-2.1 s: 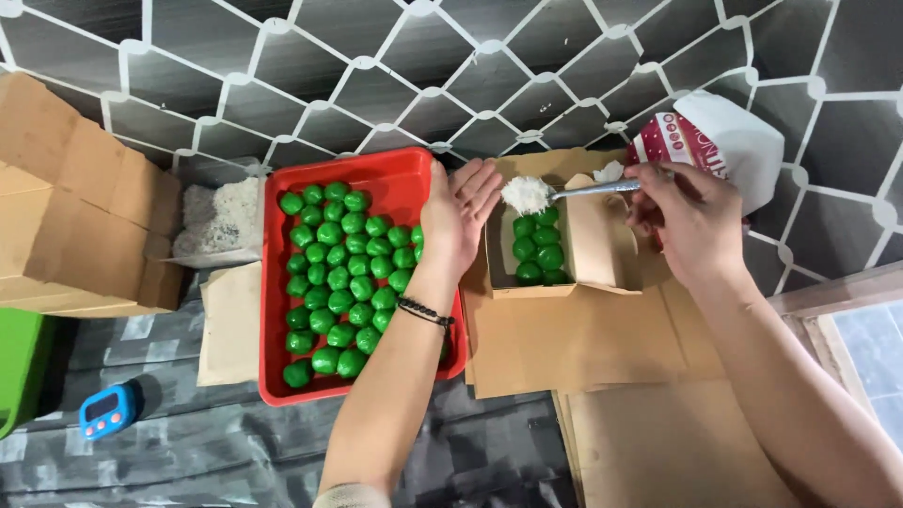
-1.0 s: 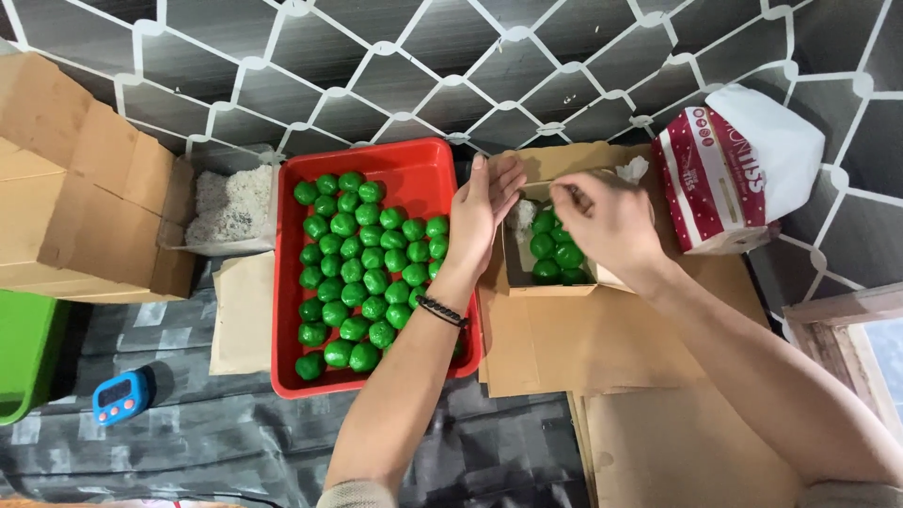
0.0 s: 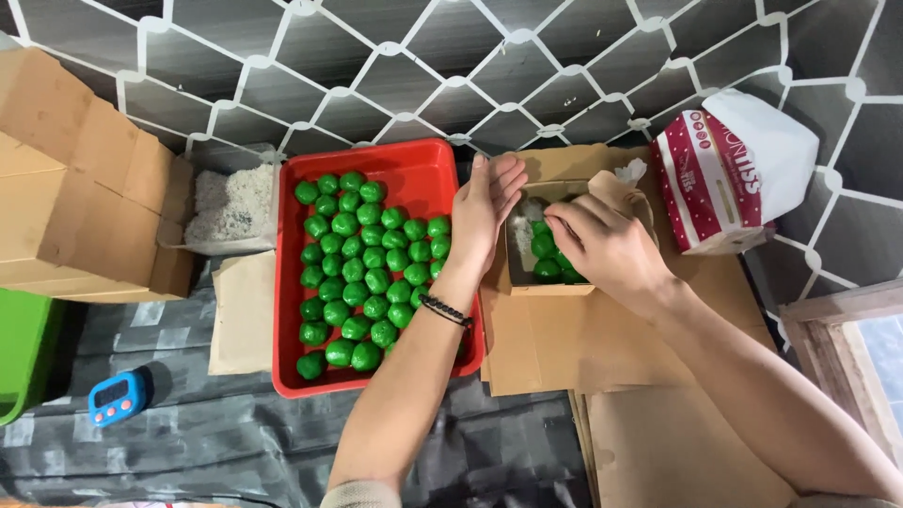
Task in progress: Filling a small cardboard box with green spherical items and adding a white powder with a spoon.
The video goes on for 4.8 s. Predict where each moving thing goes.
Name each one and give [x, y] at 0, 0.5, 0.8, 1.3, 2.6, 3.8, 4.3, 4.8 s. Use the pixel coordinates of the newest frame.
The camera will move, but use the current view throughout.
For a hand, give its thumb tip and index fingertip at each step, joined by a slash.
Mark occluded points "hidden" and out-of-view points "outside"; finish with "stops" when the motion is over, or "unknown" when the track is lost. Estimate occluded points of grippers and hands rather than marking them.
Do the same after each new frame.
metal spoon: [538, 209] [532, 219] [537, 208] [532, 231] [535, 224] [316, 152] [227, 164] [253, 195]
left hand: [480, 156]/[516, 158] [480, 156]/[514, 160] [475, 156]/[511, 161] [477, 156]/[513, 160] [480, 153]/[515, 156] [198, 186]/[219, 167] [222, 188]/[227, 169] [210, 181]/[209, 168]
right hand: [553, 212]/[547, 211] [553, 227]/[545, 227] [559, 216]/[555, 216] [555, 238]/[548, 235] [560, 223]/[551, 223] [341, 128]/[339, 128] [233, 160]/[231, 159] [256, 179]/[258, 186]

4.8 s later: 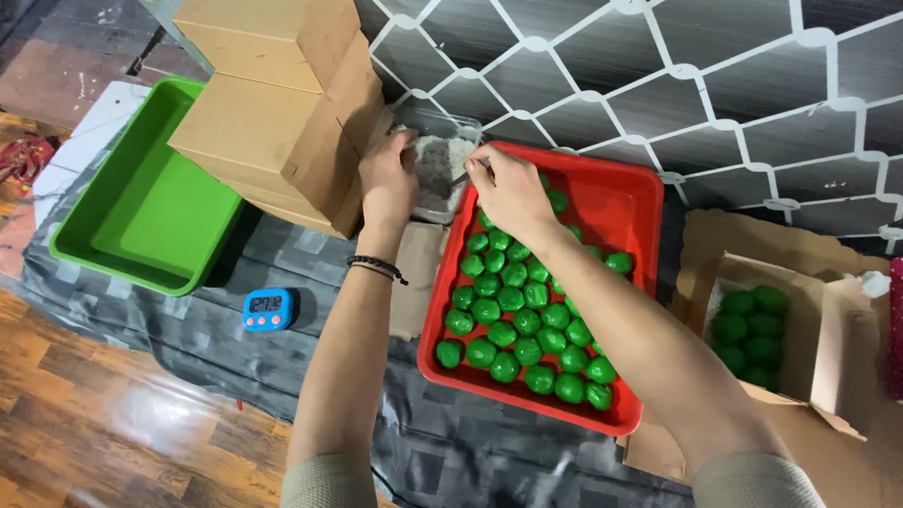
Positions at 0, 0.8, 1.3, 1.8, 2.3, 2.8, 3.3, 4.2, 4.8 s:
metal spoon: [463, 176] [463, 177] [468, 165] [543, 143] [861, 293] [854, 360] [802, 374] [785, 345] [811, 378]
left hand: [412, 143]/[415, 130] [370, 121]/[389, 115] [358, 112]/[386, 106] [415, 124]/[463, 107] [650, 195]/[713, 195] [733, 213]/[767, 214] [751, 222]/[785, 235] [751, 227]/[772, 241] [766, 231]/[785, 249]
right hand: [474, 163]/[468, 168] [476, 164]/[471, 163] [492, 151]/[486, 152] [592, 123]/[579, 127] outside outside [816, 371]/[812, 372] [821, 355]/[802, 347] [842, 410]/[821, 396]

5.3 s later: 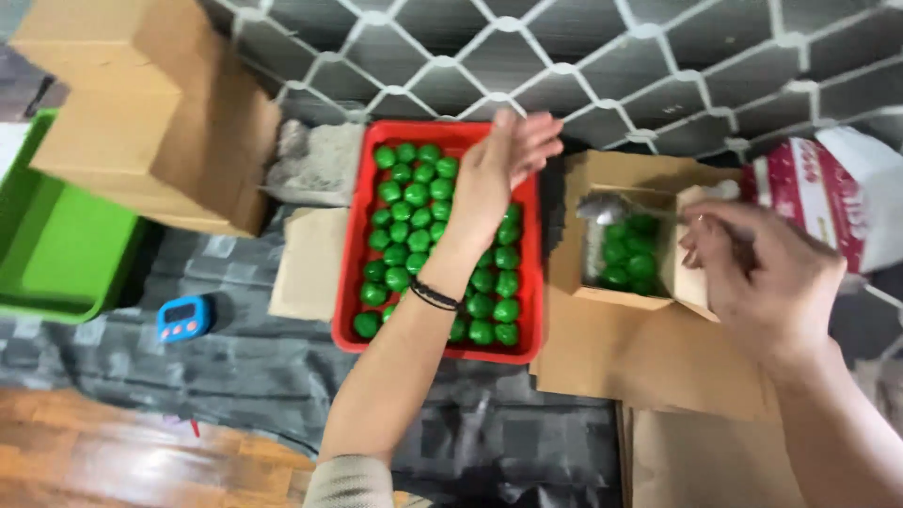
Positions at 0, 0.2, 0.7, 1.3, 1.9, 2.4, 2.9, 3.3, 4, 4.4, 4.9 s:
metal spoon: [649, 212] [509, 184] [327, 173] hidden hidden hidden hidden hidden hidden hidden hidden
small cardboard box with hinged lid: [629, 251] [629, 251] [629, 251] [629, 251] [636, 249] [625, 252] [635, 235] [631, 238] [638, 242] [634, 240] [641, 213]
left hand: [504, 115]/[550, 119] [359, 96]/[396, 82] [272, 154]/[289, 160] [503, 172]/[506, 170] [583, 205]/[587, 206] [594, 165]/[566, 167] [592, 177]/[586, 148] [576, 204]/[593, 172] [571, 230]/[595, 194] [579, 241]/[578, 213] [581, 237]/[591, 187]
right hand: [706, 220]/[696, 204] [540, 164]/[539, 162] [322, 174]/[327, 168] [564, 309]/[539, 282] [695, 279]/[694, 280] [693, 189]/[689, 206] [706, 192]/[712, 185] [705, 242]/[718, 209] [712, 263]/[707, 214] [692, 281]/[692, 244] [685, 251]/[691, 211]

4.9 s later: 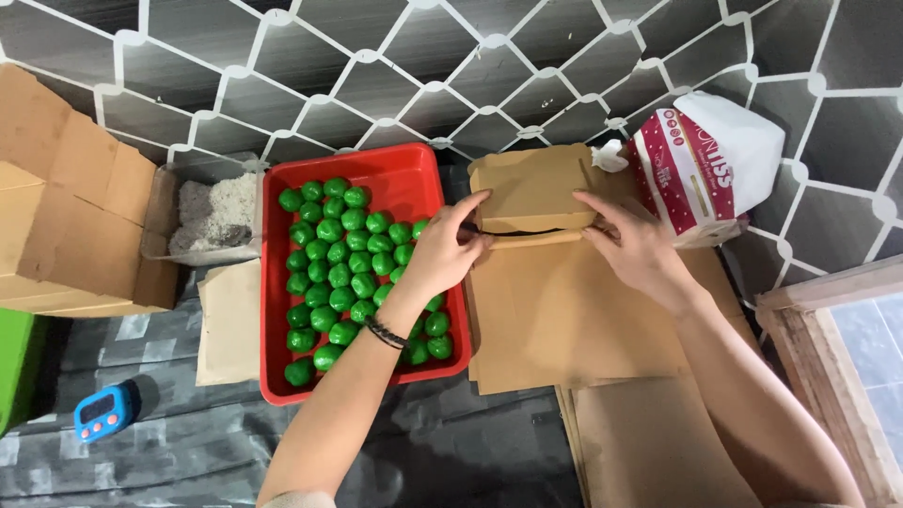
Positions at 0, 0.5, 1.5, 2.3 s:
left hand: [486, 240]/[485, 192] [484, 230]/[492, 192] [476, 238]/[493, 205] [505, 200]/[482, 165]
right hand: [581, 232]/[576, 195] [583, 222]/[573, 195] [576, 239]/[560, 204] [557, 198]/[578, 165]

